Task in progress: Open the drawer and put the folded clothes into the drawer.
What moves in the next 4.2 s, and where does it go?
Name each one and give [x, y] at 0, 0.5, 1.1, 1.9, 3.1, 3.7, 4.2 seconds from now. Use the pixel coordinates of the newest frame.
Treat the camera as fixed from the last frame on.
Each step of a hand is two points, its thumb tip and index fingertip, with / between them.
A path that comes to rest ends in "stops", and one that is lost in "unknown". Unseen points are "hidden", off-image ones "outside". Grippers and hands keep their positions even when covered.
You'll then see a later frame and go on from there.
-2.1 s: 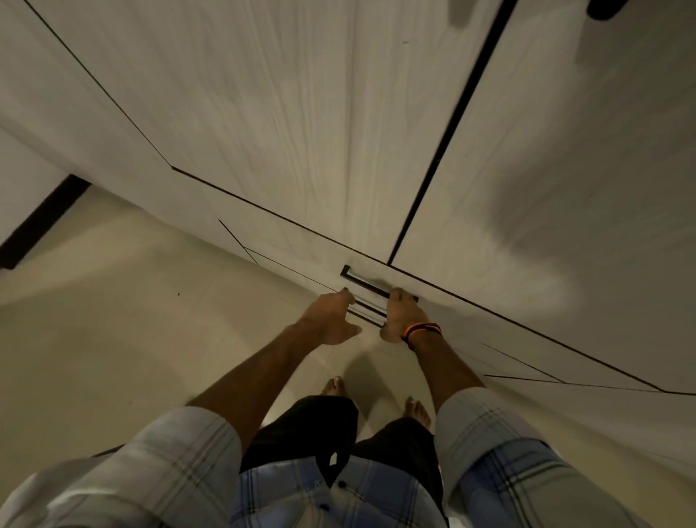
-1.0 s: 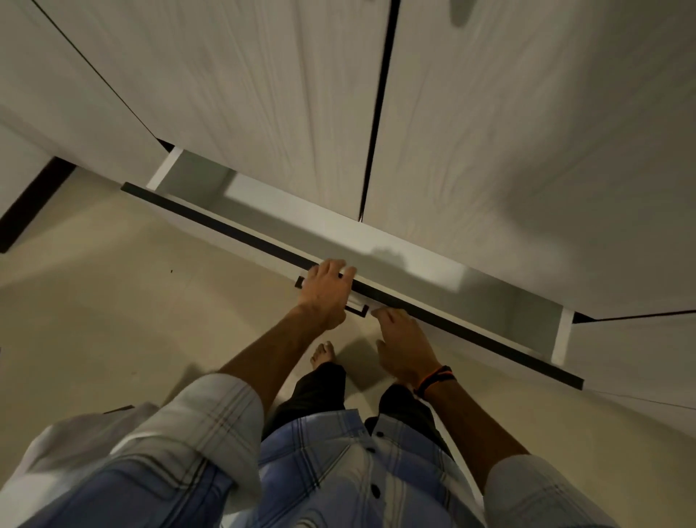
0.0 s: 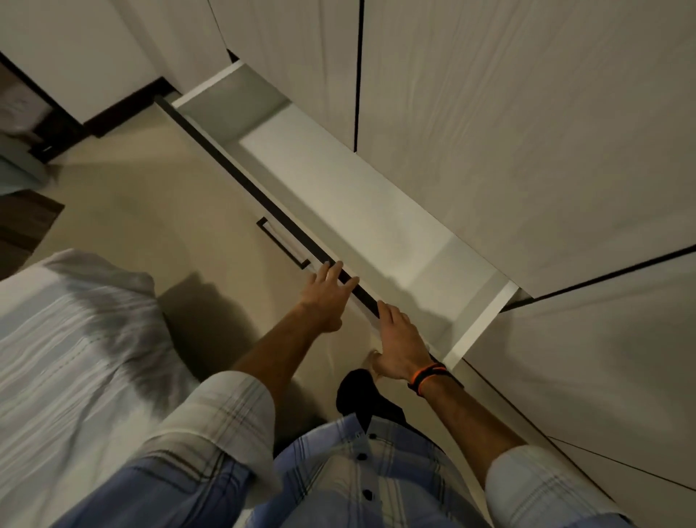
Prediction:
wide white wardrobe drawer: [326, 218] [315, 263] [333, 302] [338, 307] [311, 264] stops
left hand: [332, 318]/[355, 272] [340, 421]/[362, 365] [332, 496]/[328, 426] outside/[321, 488] outside outside outside
right hand: [374, 357]/[382, 299] [373, 450]/[375, 384] [364, 516]/[342, 458] [364, 514]/[335, 471] outside outside outside

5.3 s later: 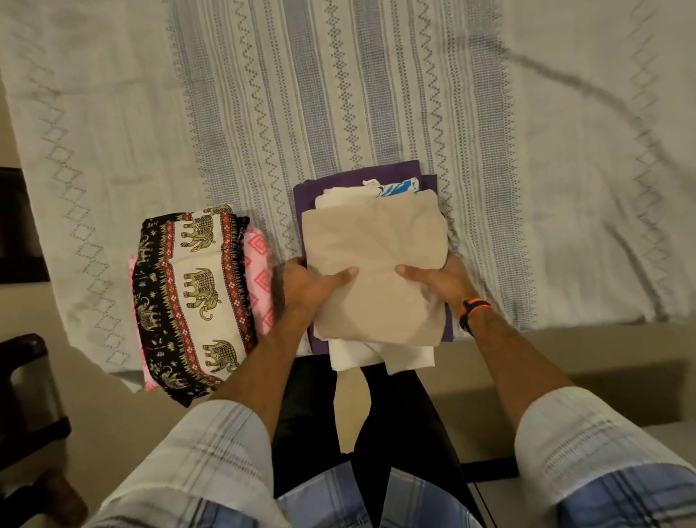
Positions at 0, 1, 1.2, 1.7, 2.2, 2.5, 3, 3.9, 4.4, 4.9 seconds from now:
folded beige, white and purple clothes stack: [375, 270] [396, 352] [413, 413] outside outside outside outside outside outside outside
left hand: [358, 263]/[317, 262] [379, 358]/[356, 310] [392, 417]/[370, 356] outside outside outside outside outside outside outside
right hand: [395, 268]/[412, 247] [432, 350]/[462, 311] [456, 437]/[493, 374] outside outside outside outside outside outside outside

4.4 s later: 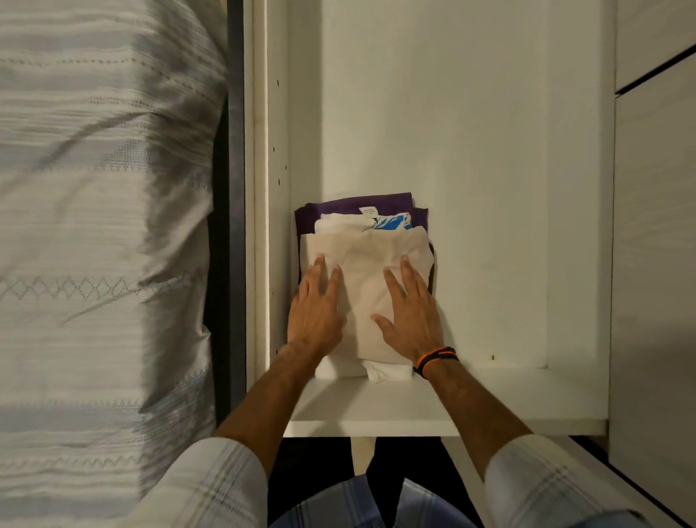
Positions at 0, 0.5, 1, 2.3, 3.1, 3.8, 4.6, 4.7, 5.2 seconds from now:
left hand: [349, 316]/[336, 262] [340, 325]/[327, 275] [324, 388]/[300, 337] outside outside outside outside outside outside
right hand: [372, 316]/[390, 268] [378, 324]/[399, 274] [357, 380]/[389, 317] outside outside outside outside outside outside

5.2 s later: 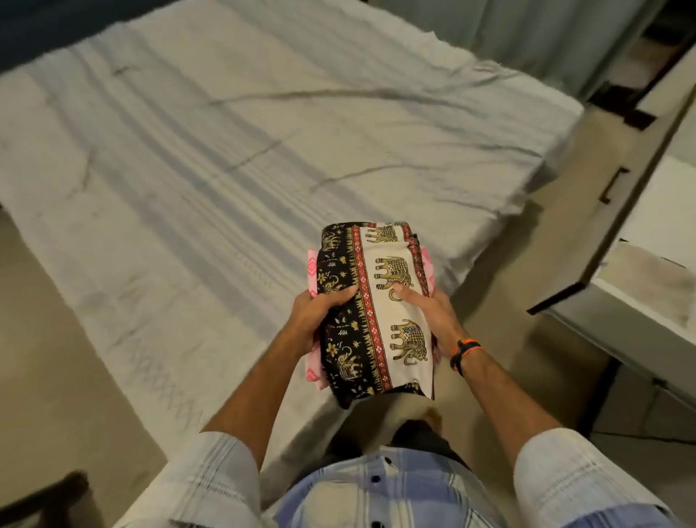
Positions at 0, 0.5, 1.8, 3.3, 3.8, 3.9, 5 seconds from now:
folded elephant-print and pink clothes stack: [373, 310] [544, 269] outside outside outside outside outside
left hand: [360, 297]/[347, 295] [542, 248]/[516, 250] outside outside outside outside outside
right hand: [394, 292]/[394, 281] [583, 249]/[574, 246] outside outside outside outside outside

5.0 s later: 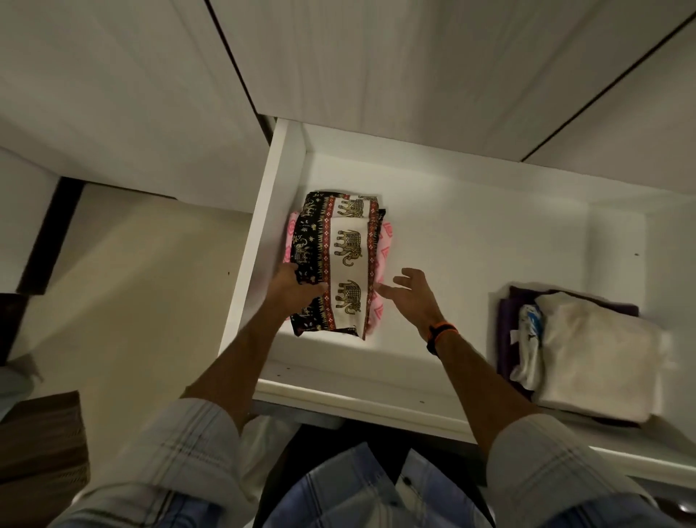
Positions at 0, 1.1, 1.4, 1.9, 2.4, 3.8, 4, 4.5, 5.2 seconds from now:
wide white wardrobe drawer: [468, 283] [468, 283] [474, 279] [478, 283] [479, 268] [493, 196] [495, 192] [507, 187] [525, 176]
left hand: [329, 290]/[311, 274] [483, 472]/[454, 415] [468, 507]/[458, 444] [452, 524]/[456, 448] [465, 466]/[462, 386] [486, 256]/[493, 179] [489, 252]/[493, 176] [501, 187]/[494, 184] [522, 168]/[521, 150]
right hand: [375, 286]/[403, 272] [531, 469]/[541, 432] [530, 507]/[541, 465] [501, 517]/[538, 464] [523, 466]/[545, 402] [537, 259]/[567, 191] [540, 254]/[566, 189] [562, 197]/[563, 194] [567, 186]/[553, 181]

